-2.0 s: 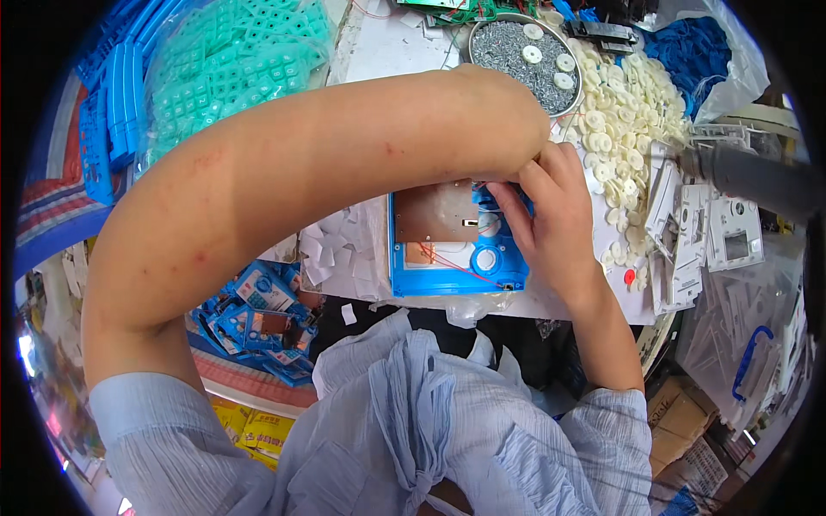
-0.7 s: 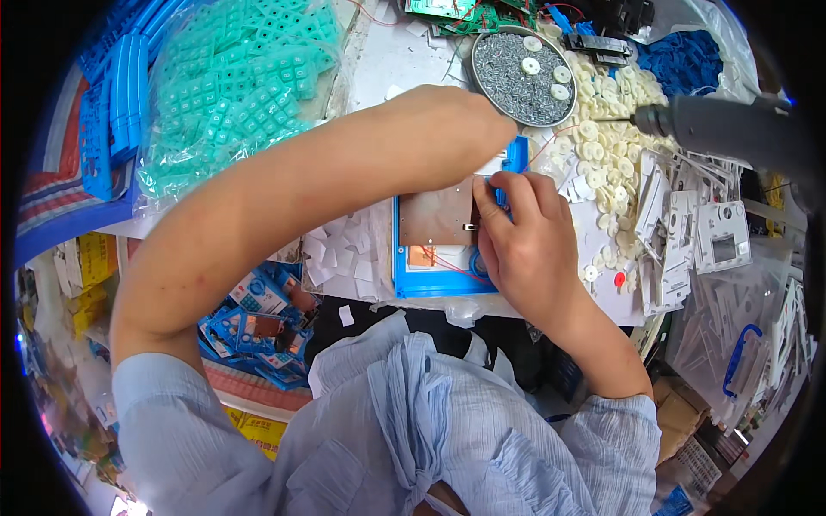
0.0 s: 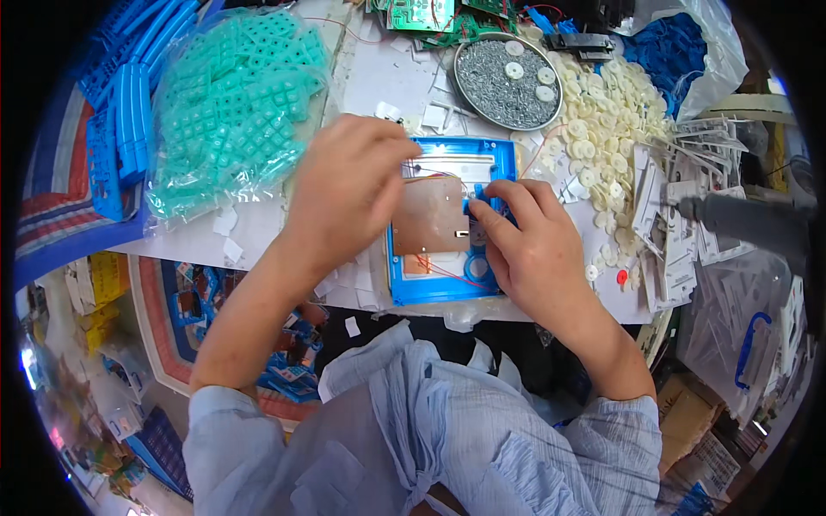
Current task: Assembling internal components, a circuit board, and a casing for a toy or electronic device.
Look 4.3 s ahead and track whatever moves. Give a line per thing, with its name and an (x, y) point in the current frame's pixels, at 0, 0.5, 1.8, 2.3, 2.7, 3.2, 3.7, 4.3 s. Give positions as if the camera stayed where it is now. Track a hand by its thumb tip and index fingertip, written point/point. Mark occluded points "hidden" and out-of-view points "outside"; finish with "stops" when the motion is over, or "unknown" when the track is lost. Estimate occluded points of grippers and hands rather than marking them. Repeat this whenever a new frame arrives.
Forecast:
black plastic module: hidden hidden hidden hidden (511, 11) (453, 228) (459, 203) (457, 224)
small switch with colored wires: hidden (420, 134) (440, 186) (427, 179) (416, 173) (418, 153) (427, 178) (447, 199)
left hand: (395, 170)/(408, 151) (414, 143)/(405, 129) (422, 194)/(427, 179) (436, 225)/(438, 208) (403, 186)/(405, 174) (406, 164)/(409, 155) (417, 190)/(416, 182) (419, 208)/(425, 198)
right hand: (494, 245)/(480, 205) (496, 238)/(486, 206) (487, 155)/(471, 105) outside outside (467, 254)/(426, 193) (476, 233)/(466, 175) (471, 251)/(465, 190)

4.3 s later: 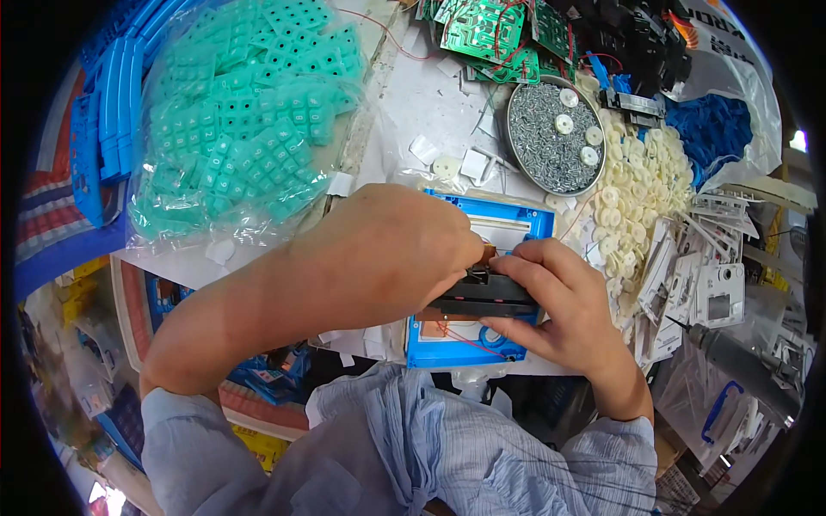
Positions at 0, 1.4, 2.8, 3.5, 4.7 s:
black plastic module: (483, 292) (453, 258) (474, 285) (480, 294) (473, 292)
left hand: (448, 272)/(455, 261) (432, 237)/(432, 220) (462, 261)/(459, 250) (448, 283)/(447, 270) (448, 275)/(454, 267)
right hand: (490, 318)/(499, 260) (458, 289)/(472, 241) (495, 315)/(507, 270) stops

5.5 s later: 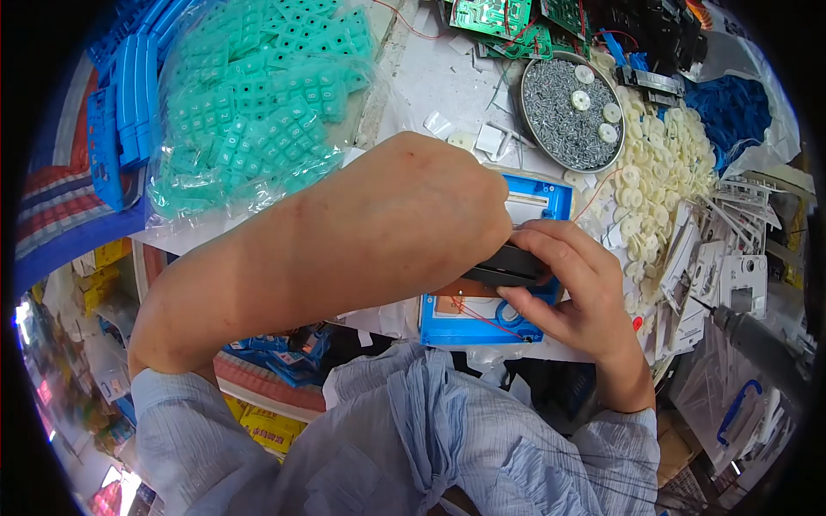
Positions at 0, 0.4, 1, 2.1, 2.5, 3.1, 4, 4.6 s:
gray electric screwdriver: (770, 355) (770, 355) (770, 355) (770, 355) (770, 355) (760, 330) (692, 398) (652, 372)
black plastic module: (498, 266) (506, 272) (484, 274) (479, 275) (490, 271) (488, 259) (491, 264) (496, 268)
left hand: (453, 243)/(456, 234) (442, 274)/(447, 252) (456, 276)/(453, 264) (474, 241)/(453, 238) (562, 97)/(561, 99) (587, 178)/(583, 167) (468, 301)/(468, 258) (459, 305)/(466, 248)
right hand: (510, 290)/(517, 238) (504, 291)/(499, 241) (511, 300)/(490, 256) (515, 300)/(491, 249) (517, 297)/(522, 234) (776, 378)/(790, 299) (639, 507)/(678, 431) (559, 464)/(609, 379)

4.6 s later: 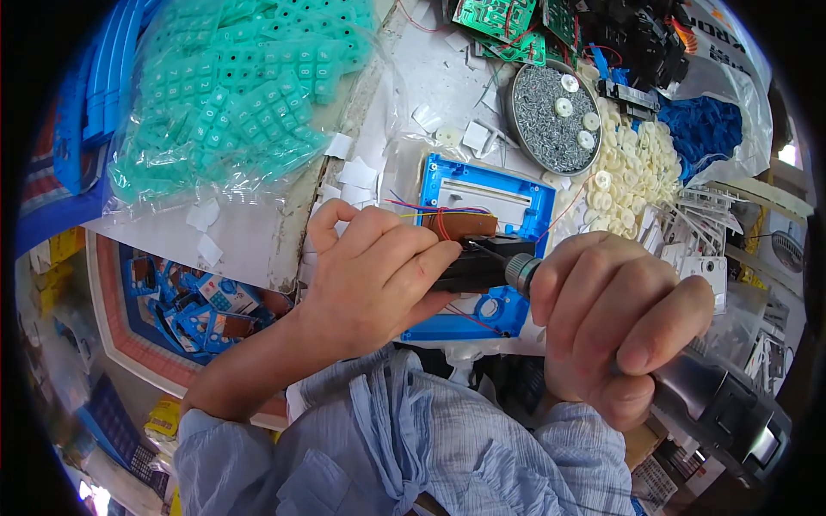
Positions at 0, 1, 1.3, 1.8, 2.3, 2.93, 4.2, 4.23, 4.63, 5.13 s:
gray electric screwdriver: (652, 355) (631, 372) (744, 309) (747, 316) (750, 323) (750, 323) (707, 353) (707, 356) (711, 319) (690, 232)
black plastic module: (478, 264) (468, 271) (482, 270) (493, 209) (496, 194) (538, 214) (538, 214) (538, 214) (536, 209) (535, 203)
left hand: (439, 302)/(452, 243) (432, 295)/(445, 255) (434, 291)/(451, 245) (446, 250)/(431, 158) (440, 261)/(473, 196) (487, 187)/(488, 158) (507, 272)/(517, 264) (504, 278)/(517, 270) (513, 250)/(527, 224) (487, 217)/(505, 205)
right hand: (604, 440)/(634, 359) (523, 448)/(569, 371) unknown

